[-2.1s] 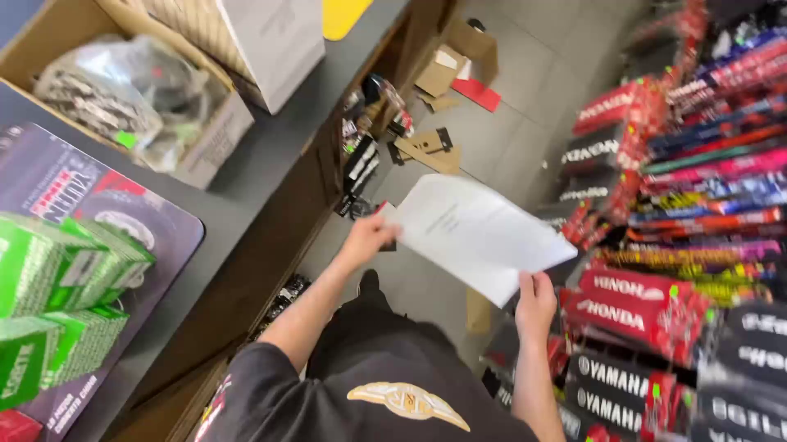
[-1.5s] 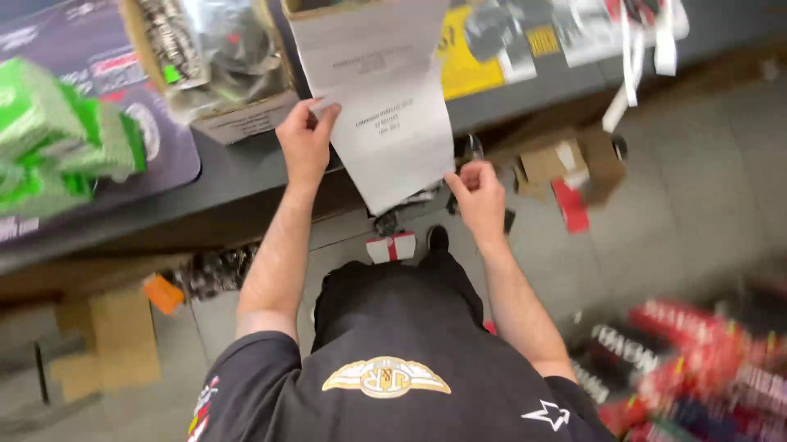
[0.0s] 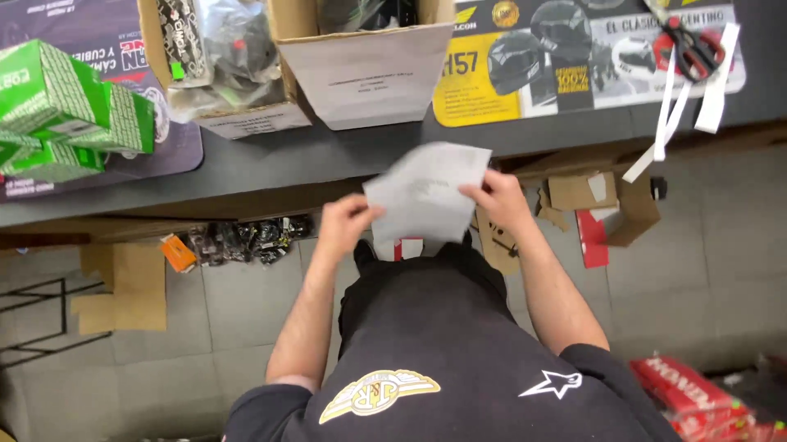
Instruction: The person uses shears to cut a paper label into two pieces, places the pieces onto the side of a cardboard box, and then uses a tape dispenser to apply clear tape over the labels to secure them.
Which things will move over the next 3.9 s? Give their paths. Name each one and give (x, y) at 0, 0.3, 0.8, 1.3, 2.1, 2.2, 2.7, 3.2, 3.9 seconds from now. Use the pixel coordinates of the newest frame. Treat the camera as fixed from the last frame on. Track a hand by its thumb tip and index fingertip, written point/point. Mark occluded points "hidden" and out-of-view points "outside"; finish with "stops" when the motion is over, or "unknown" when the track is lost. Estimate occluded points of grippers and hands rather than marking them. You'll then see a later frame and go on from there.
white printed paper label: (427, 193) (487, 208) (535, 120) (599, 95) (571, 93) (575, 105) stops
black and red shears: (684, 41) (684, 41) (684, 44) (766, 58) (610, 213) (605, 217) (606, 213) (602, 207) (601, 204)
left hand: (383, 211)/(376, 204) (452, 196)/(450, 191) (562, 42)/(554, 39) (609, 179)/(611, 126) (586, 134)/(588, 166) (583, 146)/(590, 172) (605, 155)/(602, 167) (603, 148)/(601, 161) (602, 146)/(601, 158)
right hand: (459, 188)/(483, 196) (632, 102)/(636, 106) (696, 63)/(712, 51) (760, 88)/(748, 90) (610, 232)/(601, 238) (606, 236)/(597, 242) (601, 229)/(590, 237) (600, 222)/(593, 233) (597, 221)/(594, 233)

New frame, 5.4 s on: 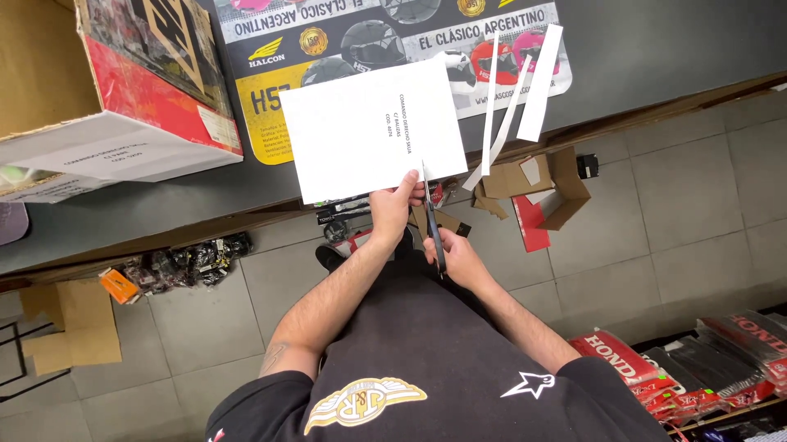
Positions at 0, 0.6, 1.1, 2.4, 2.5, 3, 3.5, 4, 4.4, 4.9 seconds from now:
black and red shears: (432, 220) (430, 218) (430, 217) (427, 205) (429, 204) (433, 200) (432, 198) (432, 194) (430, 188) (427, 182)
left hand: (415, 170)/(419, 181) (415, 170)/(419, 183) (414, 172)/(418, 189) (415, 174)/(412, 201) (417, 178)/(413, 203) (420, 185)/(414, 209) (419, 187)/(414, 213) (420, 186)/(413, 212) stops
right hand: (420, 238)/(429, 252) (420, 237)/(428, 255) (421, 231)/(427, 252) (420, 219)/(422, 234) (421, 218)/(422, 233) (424, 215)/(426, 231) (421, 211)/(424, 231) (419, 202)/(423, 221) (418, 195)/(422, 214) (413, 189)/(422, 207)

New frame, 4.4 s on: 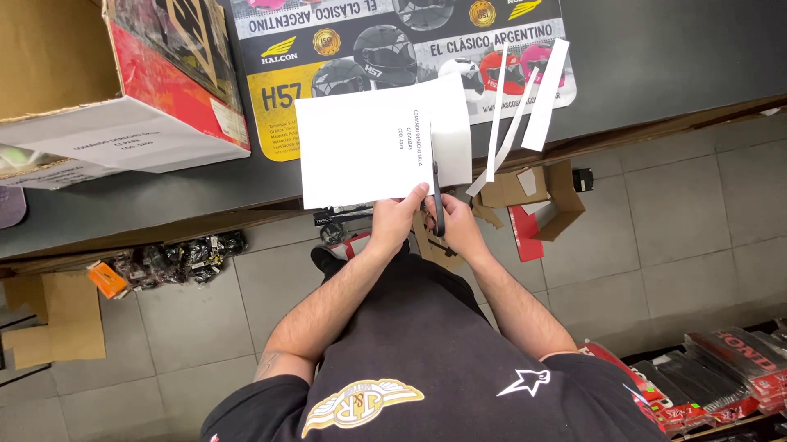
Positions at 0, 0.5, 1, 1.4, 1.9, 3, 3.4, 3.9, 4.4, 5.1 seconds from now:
white printed paper label: (382, 141) (379, 141) (378, 140) (379, 145) (378, 154) (372, 160) (363, 164) (343, 153) (352, 137) (325, 145)
black and red shears: (437, 190) (433, 185) (432, 183) (435, 178) (433, 176) (432, 165) (430, 157) (460, 124) (449, 110) (437, 158)
left hand: (426, 187)/(419, 212) (425, 183)/(415, 208) (423, 184)/(413, 211) (425, 184)/(414, 213) (424, 193)/(413, 219) (431, 196)/(416, 214) (431, 197)/(419, 211) (393, 204)/(385, 209) (322, 200)/(319, 195) (349, 203)/(354, 212)
right hand: (424, 197)/(427, 216) (419, 191)/(427, 210) (419, 192)/(425, 209) (423, 188)/(427, 205) (426, 187)/(429, 205) (427, 173)/(427, 191) (424, 163)/(424, 183) (449, 142)/(444, 156) (430, 141)/(457, 147) (418, 187)/(426, 206)

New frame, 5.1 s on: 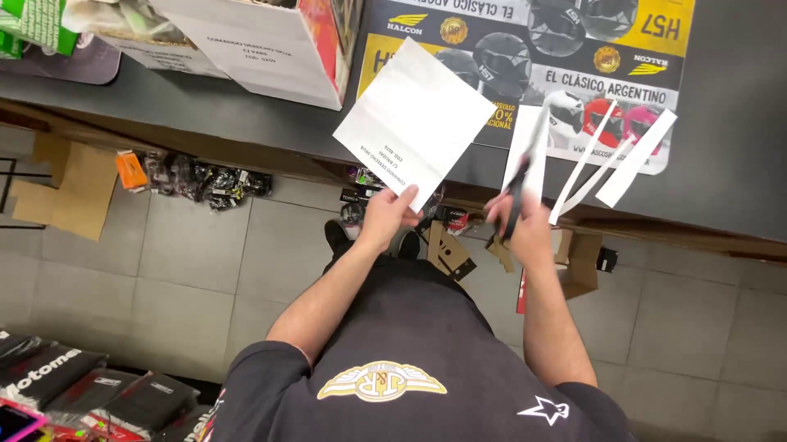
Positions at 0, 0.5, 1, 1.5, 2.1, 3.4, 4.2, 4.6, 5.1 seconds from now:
white printed paper label: (414, 124) (432, 119) (441, 125) (445, 124) (445, 123) (439, 119) (448, 127) (455, 133) (456, 134)
black and red shears: (521, 176) (440, 243) (433, 232) (434, 228) (429, 228) (430, 223) (434, 216) (438, 210) (439, 203)
left hand: (414, 186)/(413, 197) (392, 170)/(391, 174) (398, 174)/(397, 177) (408, 173)/(404, 172) (426, 179)/(417, 187) (416, 176)/(413, 182) (424, 182)/(420, 191) (429, 188)/(424, 195) (431, 189)/(427, 197)
right hand: (492, 196)/(489, 217) (437, 259)/(433, 273) (426, 247)/(421, 261) (426, 247)/(422, 260) (421, 242)/(418, 258) (422, 239)/(423, 260) (426, 231)/(424, 249) (427, 227)/(426, 243) (429, 217)/(427, 233)

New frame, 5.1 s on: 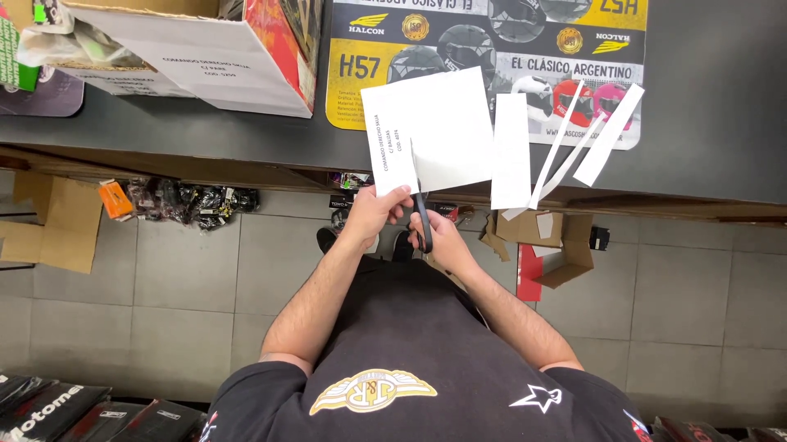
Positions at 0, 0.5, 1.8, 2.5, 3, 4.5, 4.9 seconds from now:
white printed paper label: (428, 130) (430, 136) (429, 135) (430, 137) (424, 107) (414, 128) (411, 131)
black and red shears: (419, 200) (419, 195) (416, 176) (414, 174) (419, 170) (415, 175) (409, 171)
left hand: (409, 188)/(407, 195) (410, 193)/(407, 201) (409, 196)/(407, 206) (404, 199)/(401, 208) (359, 147)/(379, 167) (377, 116)/(381, 126) (371, 124)/(374, 131)
right hand: (411, 215)/(411, 231) (410, 207)/(409, 225) (408, 190)/(409, 208) (405, 183)/(410, 203) (413, 187)/(412, 205) (408, 197)/(409, 212) (408, 195)/(407, 210)

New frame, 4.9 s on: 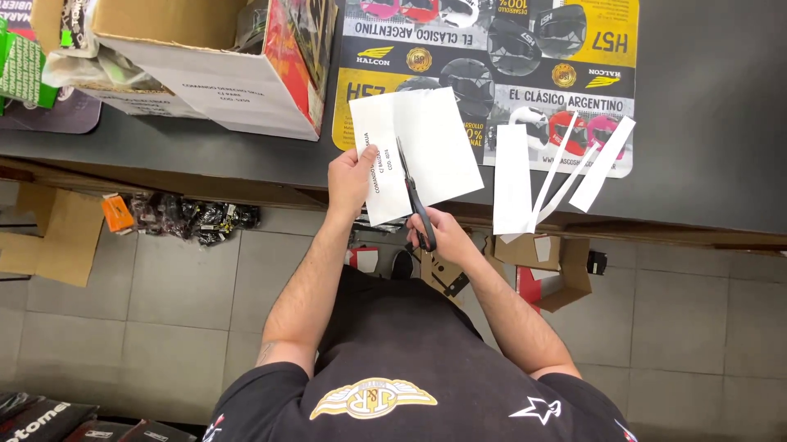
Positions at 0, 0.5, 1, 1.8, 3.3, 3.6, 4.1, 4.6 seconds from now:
white printed paper label: (414, 155) (414, 159) (411, 166) (392, 179) (303, 198) (272, 132) (264, 120) (271, 127)
black and red shears: (412, 193) (409, 193) (416, 191) (421, 187) (447, 131) stops
left hand: (376, 147)/(379, 154) (377, 154)/(380, 161) (390, 166)/(390, 177) (395, 173)/(393, 184) (299, 196)/(297, 189) (228, 142)/(218, 138) (212, 116)/(210, 114) (211, 118)/(215, 117)
right hand: (410, 216)/(409, 230) (407, 213)/(406, 230) (403, 211)/(407, 223) (412, 203)/(414, 217) (331, 185)/(329, 172) (322, 132)/(330, 128) (318, 122)/(324, 122) (330, 127)/(333, 126)

